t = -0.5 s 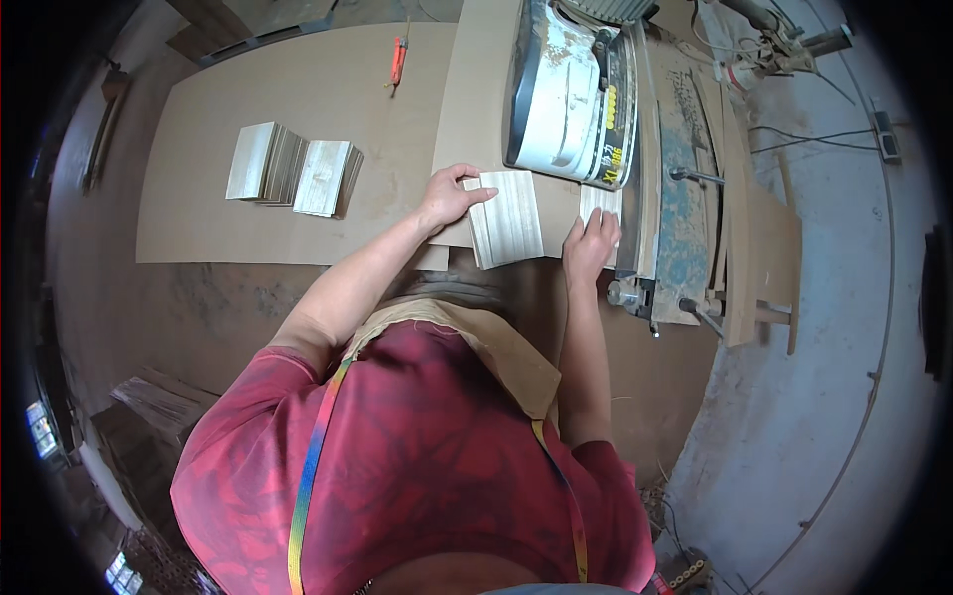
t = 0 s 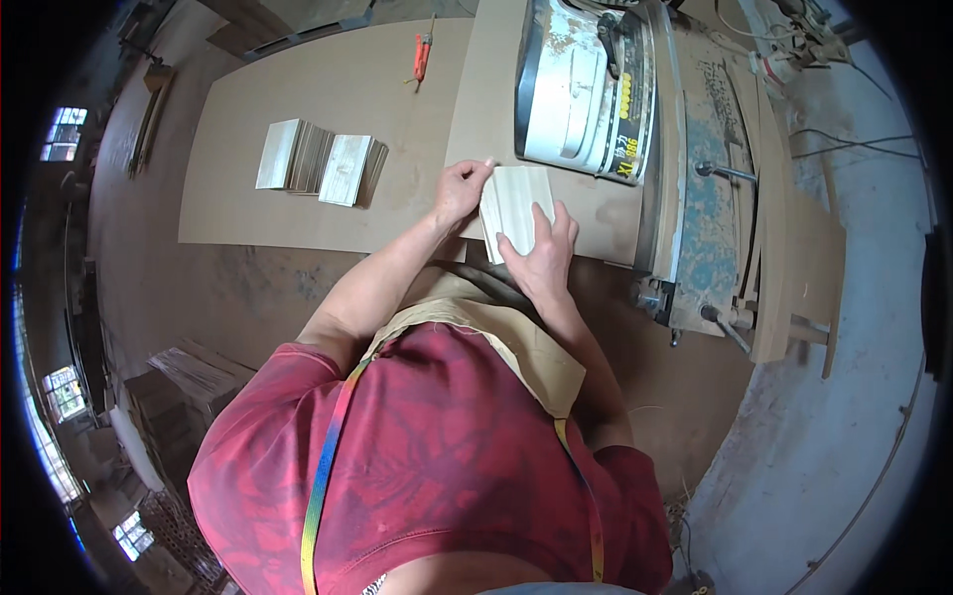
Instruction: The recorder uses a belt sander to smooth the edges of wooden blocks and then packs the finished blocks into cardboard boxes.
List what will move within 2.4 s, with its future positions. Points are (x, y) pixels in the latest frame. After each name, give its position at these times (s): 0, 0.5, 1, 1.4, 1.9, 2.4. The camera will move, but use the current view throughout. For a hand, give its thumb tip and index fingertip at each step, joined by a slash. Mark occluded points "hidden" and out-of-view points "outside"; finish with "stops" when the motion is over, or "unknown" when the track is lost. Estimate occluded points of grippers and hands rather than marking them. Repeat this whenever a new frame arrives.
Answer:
thin pale wooden block: hidden (533, 207) (625, 229) (625, 198) hidden hidden
thin pale wooden block: hidden hidden hidden (534, 223) (600, 242) (615, 214)
left hand: (489, 166)/(489, 175) (493, 149)/(510, 162) (506, 203)/(516, 177) (517, 201)/(516, 179) (499, 196)/(502, 177) (506, 198)/(505, 181)
right hand: (505, 237)/(531, 208) (512, 239)/(536, 212) (601, 246)/(622, 236) (545, 222)/(573, 202) (566, 261)/(597, 238) (593, 216)/(612, 203)

